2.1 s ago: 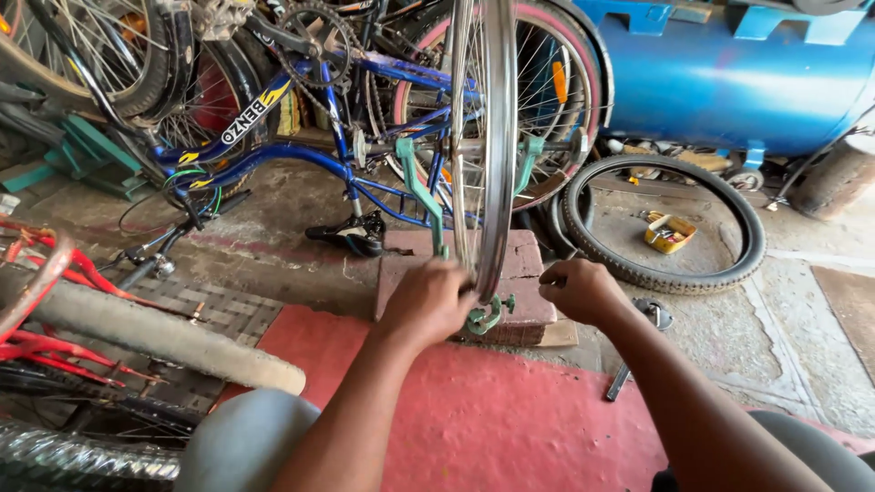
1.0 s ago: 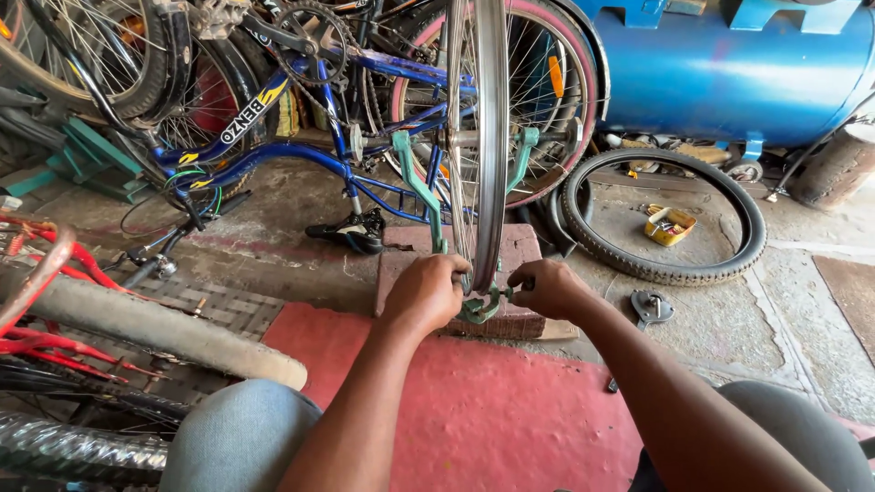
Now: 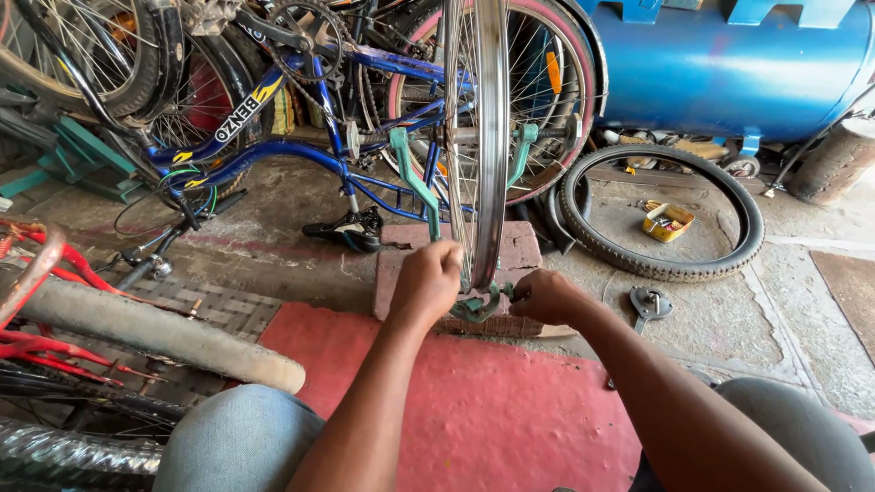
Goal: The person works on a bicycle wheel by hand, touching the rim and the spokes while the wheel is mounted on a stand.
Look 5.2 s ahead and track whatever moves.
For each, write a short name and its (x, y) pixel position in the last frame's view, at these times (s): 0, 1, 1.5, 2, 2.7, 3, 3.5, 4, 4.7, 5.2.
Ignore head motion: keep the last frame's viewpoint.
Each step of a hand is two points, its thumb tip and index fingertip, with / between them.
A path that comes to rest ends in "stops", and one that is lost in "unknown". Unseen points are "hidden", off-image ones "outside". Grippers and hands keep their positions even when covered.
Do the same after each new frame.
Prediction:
left hand: (459, 251)/(461, 253) (464, 305)/(460, 288) (466, 294)/(464, 279) (468, 291)/(460, 274) (472, 287)/(462, 281) (476, 267)/(462, 275) (477, 269)/(462, 277) (488, 197)/(471, 204) (482, 279)/(462, 277) (471, 274)/(459, 273)
right hand: (512, 310)/(516, 301) (515, 300)/(517, 296) (512, 285)/(511, 283) (502, 290)/(507, 288) (500, 281)/(513, 295) stops

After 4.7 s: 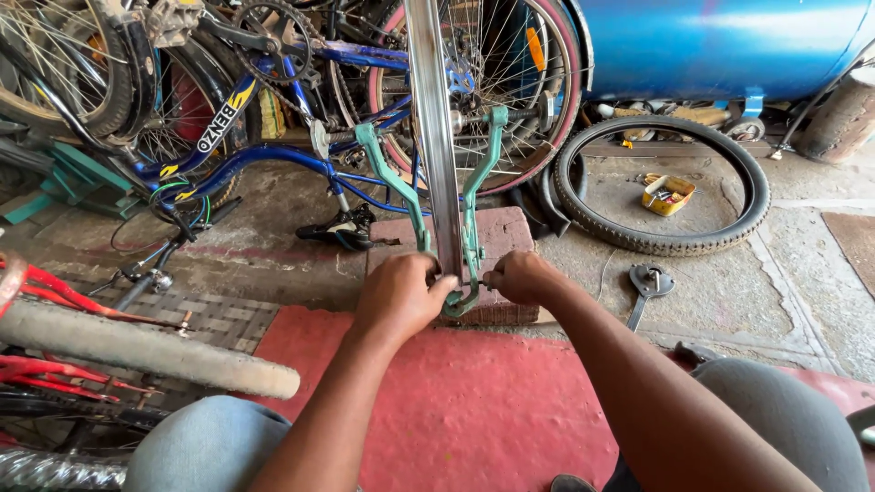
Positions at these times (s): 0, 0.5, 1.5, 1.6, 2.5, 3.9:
silver spoked bicycle wheel without tire: (433, 124) (437, 122) (436, 128) (437, 128) (458, 123) (451, 137)
left hand: (454, 276)/(435, 275) (446, 271)/(434, 271) (450, 290)/(442, 279) (451, 288)/(443, 279) (462, 251)/(447, 259) (464, 306)/(445, 295)
right hand: (487, 276)/(501, 290) (487, 274)/(503, 286) (488, 277)/(500, 285) (487, 277)/(500, 284) (489, 275)/(503, 279) (465, 272)/(462, 263)

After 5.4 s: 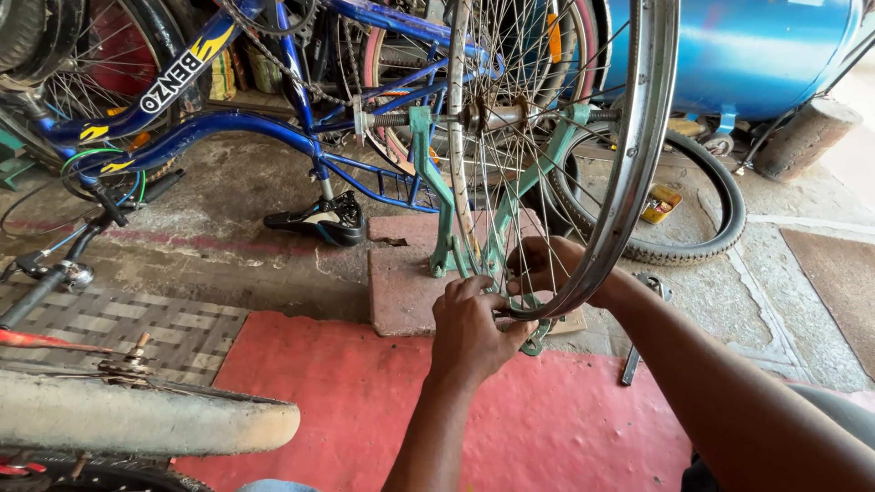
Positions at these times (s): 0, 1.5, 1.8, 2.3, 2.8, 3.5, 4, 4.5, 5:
small metal spoke wrench: (514, 283) (528, 263) (521, 283) (522, 286) (523, 285) (524, 284) (519, 283) hidden hidden
right hand: (509, 289)/(510, 267) (530, 258)/(530, 253) (525, 280)/(520, 266) (518, 293)/(529, 277) (509, 294)/(529, 288) (519, 279)/(518, 273) (511, 298)/(523, 274) (509, 296)/(518, 274) (508, 293)/(514, 275)

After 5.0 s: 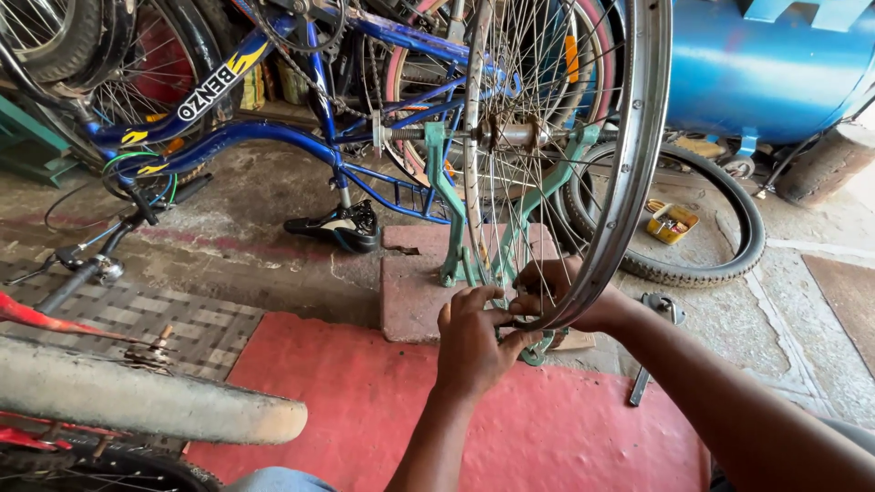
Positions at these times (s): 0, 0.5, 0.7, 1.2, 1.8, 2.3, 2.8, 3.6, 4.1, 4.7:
silver spoked bicycle wheel without tire: (536, 135) (531, 133) (522, 133) (562, 134) (555, 135) (542, 126) stops
left hand: (542, 337)/(515, 316) (538, 339)/(511, 323) (539, 349)/(504, 322) (614, 194)/(583, 206) (536, 341)/(520, 333) (546, 335)/(522, 318) (561, 327)/(537, 318) (526, 343)/(509, 329) (542, 329)/(526, 317) (544, 326)/(527, 317)
right hand: (514, 305)/(522, 288) (523, 296)/(519, 285) (556, 269)/(549, 264) (561, 308)/(558, 295) stops

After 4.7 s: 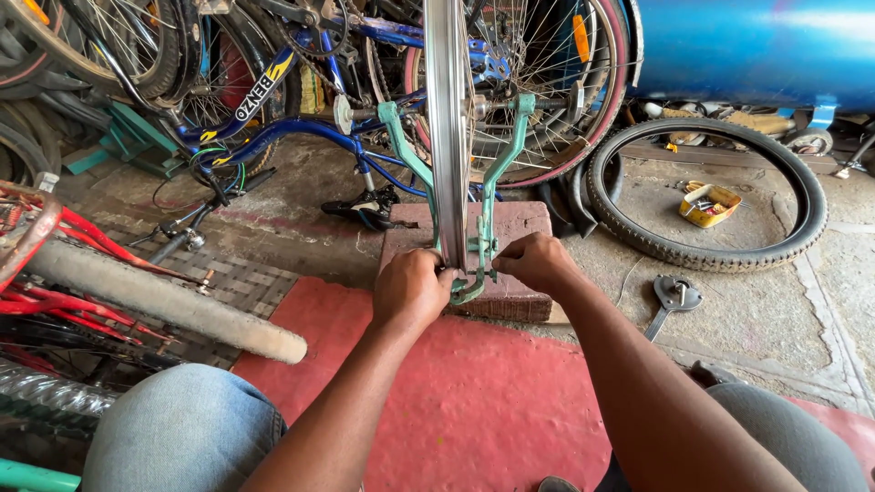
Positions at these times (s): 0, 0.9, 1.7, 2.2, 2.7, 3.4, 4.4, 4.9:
left hand: (453, 272)/(442, 265) (451, 268)/(439, 275) (443, 146)/(426, 173) (454, 254)/(439, 266) (446, 196)/(427, 215) (460, 277)/(446, 266) (466, 283)/(459, 283) (467, 280)/(459, 284)
right hand: (494, 265)/(500, 261) (494, 266)/(499, 260) (495, 264)/(502, 261) (494, 264)/(501, 261) (495, 265)/(501, 263) (501, 244)/(494, 230) (466, 256)/(473, 246) (467, 254)/(464, 245)

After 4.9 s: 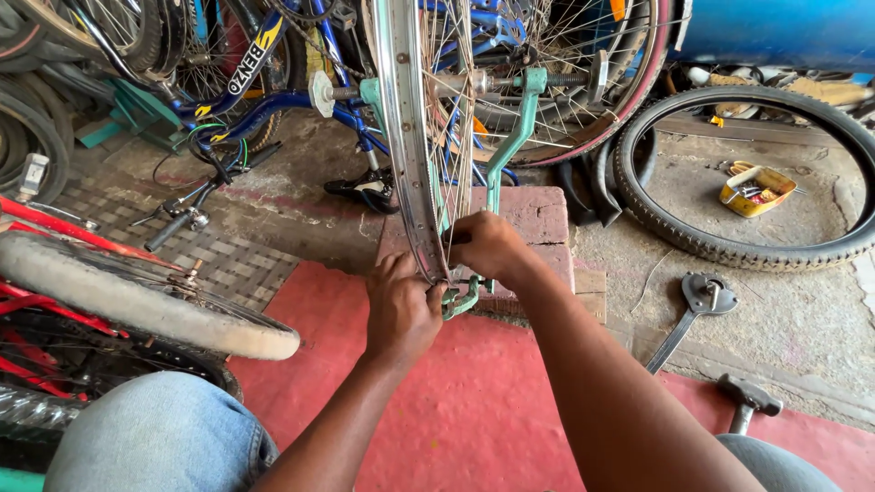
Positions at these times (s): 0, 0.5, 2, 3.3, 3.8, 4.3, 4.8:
left hand: (445, 289)/(437, 293) (438, 285)/(430, 284) (433, 282)/(424, 279) (415, 226)/(390, 252) (422, 230)/(401, 258) (422, 235)/(403, 261) (421, 242)/(402, 269)
right hand: (450, 258)/(449, 245) (469, 232)/(468, 233) (450, 239)/(449, 234) (443, 254)/(455, 250) (453, 245)/(460, 247) (448, 247)/(445, 252) (451, 246)/(456, 255)

